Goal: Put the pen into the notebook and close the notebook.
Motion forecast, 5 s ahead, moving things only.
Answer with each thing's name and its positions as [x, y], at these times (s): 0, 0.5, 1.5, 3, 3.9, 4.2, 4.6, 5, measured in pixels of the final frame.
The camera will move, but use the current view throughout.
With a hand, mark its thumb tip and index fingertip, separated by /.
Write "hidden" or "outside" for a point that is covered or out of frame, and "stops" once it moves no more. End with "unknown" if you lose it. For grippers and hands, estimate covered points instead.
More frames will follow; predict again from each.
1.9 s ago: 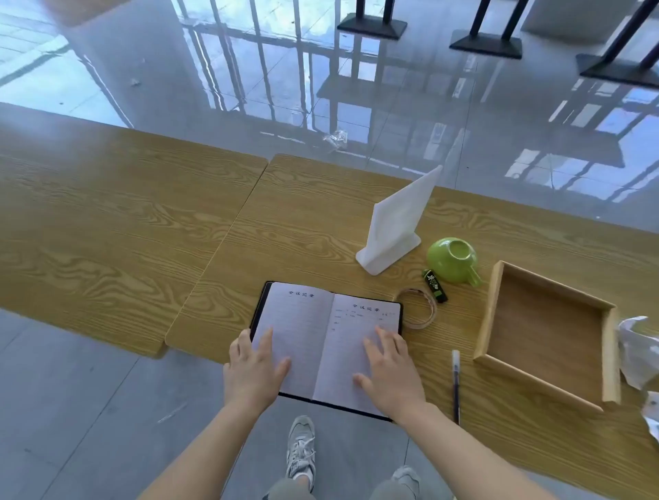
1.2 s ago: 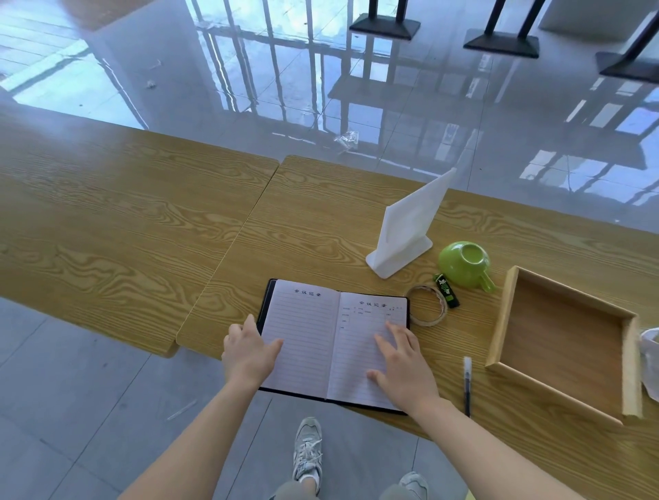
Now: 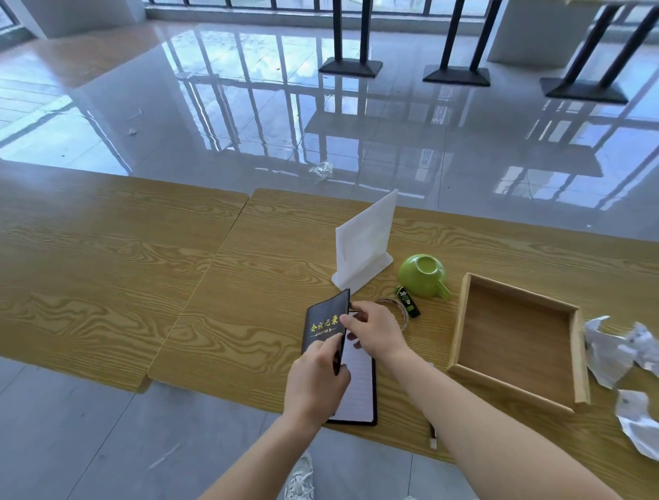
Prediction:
black notebook: [338, 356] [338, 361] [339, 365] [322, 364] [306, 364] [318, 364] [328, 361] [325, 362]
black pen with clear cap: [432, 433] [432, 433] [439, 407] [362, 375] [292, 365] hidden hidden hidden
left hand: [343, 363]/[343, 332] [376, 393]/[365, 357] [393, 373]/[349, 337] [294, 355]/[308, 330] [271, 353]/[283, 327] [299, 357]/[301, 332] [341, 366]/[334, 347] [361, 378]/[349, 357]
right hand: [341, 315]/[346, 321] [371, 336]/[367, 329] [426, 392]/[437, 392] [361, 362]/[360, 358] [320, 358]/[306, 348] [341, 357]/[332, 349] [373, 353]/[369, 351] [372, 335]/[361, 349]

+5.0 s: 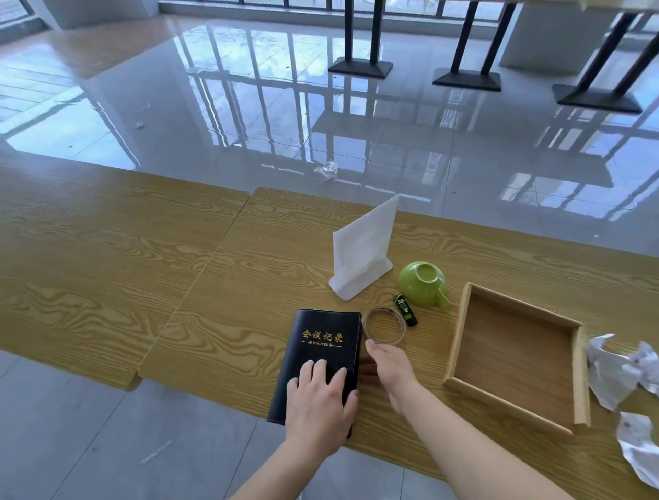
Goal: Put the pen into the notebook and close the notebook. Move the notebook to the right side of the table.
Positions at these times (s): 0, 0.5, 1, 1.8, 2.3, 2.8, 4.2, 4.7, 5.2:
black notebook: [317, 369] [322, 371] [321, 370] [387, 351] [468, 341] [520, 325] [655, 343] [649, 343] [644, 342]
left hand: [353, 388]/[342, 364] [318, 385]/[318, 368] [305, 379]/[286, 340] [376, 357]/[364, 330] [471, 344]/[461, 318] [518, 307]/[509, 289] outside outside outside
right hand: [367, 343]/[355, 357] [344, 355]/[353, 351] [342, 350]/[344, 343] [428, 336]/[430, 335] [521, 338]/[528, 331] [574, 322]/[592, 323] outside outside outside

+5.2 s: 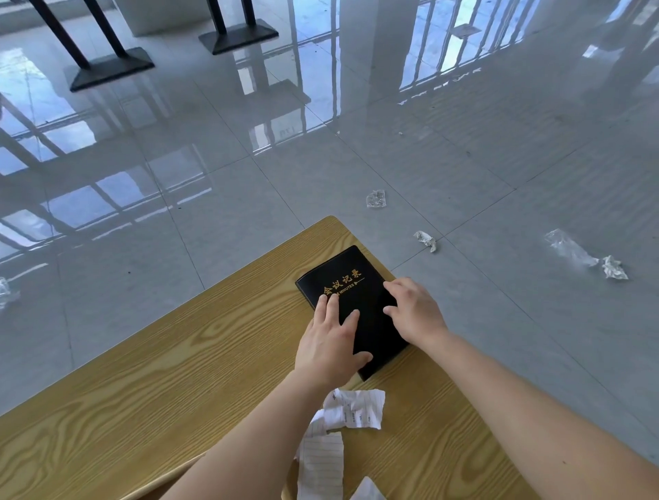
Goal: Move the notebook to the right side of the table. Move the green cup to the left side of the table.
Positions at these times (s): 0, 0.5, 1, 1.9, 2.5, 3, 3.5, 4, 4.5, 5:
black notebook: [353, 309] [355, 304] [356, 301] [341, 300] stops
left hand: [370, 349]/[354, 303] [372, 342]/[355, 298] [339, 345]/[328, 303] outside outside outside outside outside outside outside
right hand: [387, 305]/[387, 282] [389, 299]/[388, 279] [387, 296]/[385, 275] [178, 492]/[174, 451] outside outside outside outside outside outside

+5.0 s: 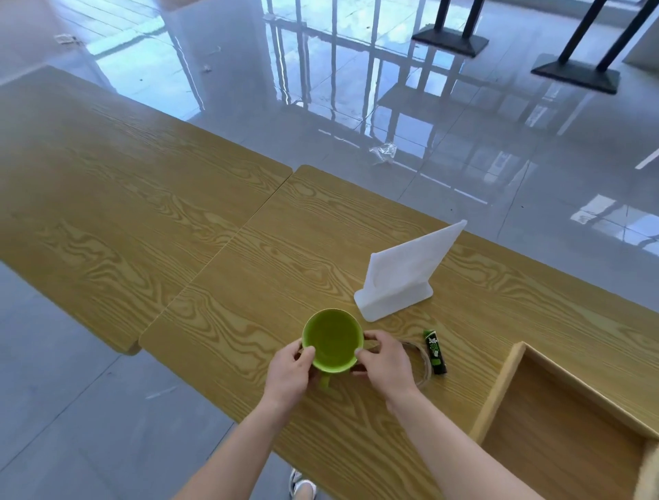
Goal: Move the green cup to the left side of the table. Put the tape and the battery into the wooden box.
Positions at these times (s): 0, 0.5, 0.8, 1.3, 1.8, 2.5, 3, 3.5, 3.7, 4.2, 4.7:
green cup: [333, 340] [318, 330] [302, 313] [244, 293] [200, 284] stops
white acrylic sign stand: [405, 272] [405, 272] [405, 272] [405, 272] [405, 272] [405, 272] [405, 272] [405, 272] [405, 272] [402, 270] [393, 287]
shallow wooden box: [571, 433] [571, 433] [571, 433] [571, 433] [571, 433] [571, 433] [571, 433] [571, 433] [571, 433] [566, 452] [550, 455]
left hand: [311, 348]/[321, 359] [306, 364]/[303, 359] [284, 340]/[282, 334] [227, 322]/[227, 317] [183, 313]/[183, 310] [173, 311]/[168, 300] [220, 310]/[220, 293] [331, 326]/[333, 302] [366, 310]/[351, 274] [375, 285]/[372, 281] [367, 306]/[357, 320]
right hand: [358, 348]/[360, 335] [345, 333]/[344, 326] [327, 319]/[328, 312] [270, 296]/[270, 291] [227, 286]/[226, 281] [223, 285]/[226, 284] [270, 303]/[271, 298] [381, 344]/[381, 338] [446, 371]/[446, 363] [478, 407]/[500, 401] [461, 425]/[471, 411]

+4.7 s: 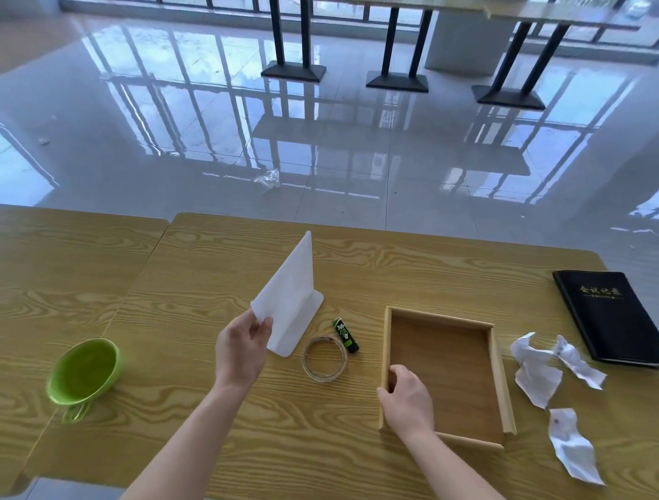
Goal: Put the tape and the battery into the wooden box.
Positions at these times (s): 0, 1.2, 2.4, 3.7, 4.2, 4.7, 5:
white acrylic sign stand: [287, 296] [249, 286] [188, 242] [178, 238] [183, 238] [171, 227] [168, 223]
shallow wooden box: [445, 375] [358, 341] [295, 286] stops
roll of clear tape: [324, 359] [283, 331] [215, 291] [205, 295] stops
black and green battery: [345, 335] [304, 299] [236, 262] [220, 259] stops
left hand: [267, 321]/[261, 337] [226, 310]/[216, 322] [156, 257]/[144, 263] [119, 224]/[142, 222] [122, 227]/[132, 222] [108, 217]/[115, 210] [101, 210]/[112, 206]
right hand: [381, 386]/[386, 371] [302, 352]/[302, 350] [233, 294]/[238, 286] [190, 194]/[203, 196] [162, 186]/[179, 175] [148, 179]/[159, 169] [144, 174]/[154, 164]

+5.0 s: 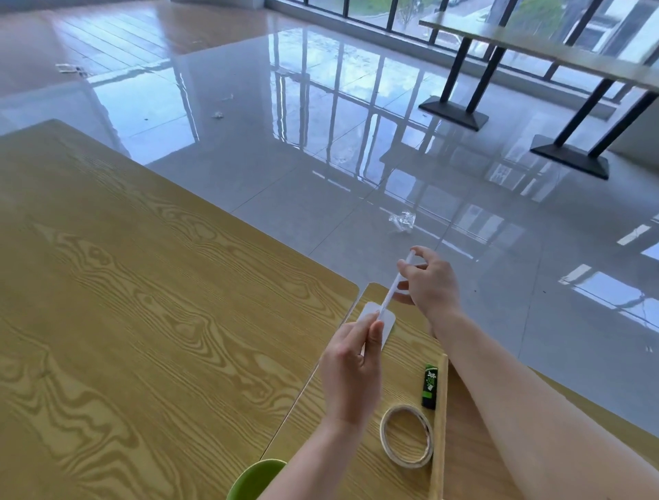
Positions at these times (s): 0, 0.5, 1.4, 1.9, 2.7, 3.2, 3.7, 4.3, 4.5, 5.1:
roll of clear tape: [407, 436] [407, 436] [407, 436] [407, 436] [381, 405] [379, 403] [418, 397] [487, 413] [495, 418] [485, 411]
black and green battery: [429, 387] [429, 387] [429, 387] [429, 387] [429, 387] [418, 383] [453, 397] [454, 389] stops
left hand: [375, 321]/[378, 309] [369, 310]/[372, 299] [362, 342]/[358, 326] [398, 426]/[378, 390] [363, 399]/[359, 385] [362, 398]/[357, 383] [398, 394]/[395, 379] [469, 402]/[460, 383] [466, 412]/[450, 365] [449, 399]/[454, 370]
right hand: [401, 261]/[409, 246] [397, 253]/[406, 240] [443, 312]/[449, 303] [441, 422]/[449, 409] [423, 384]/[435, 369] [428, 380]/[420, 368] [464, 417]/[455, 361] [502, 417]/[502, 410] [519, 419]/[517, 413] [477, 434]/[507, 405]

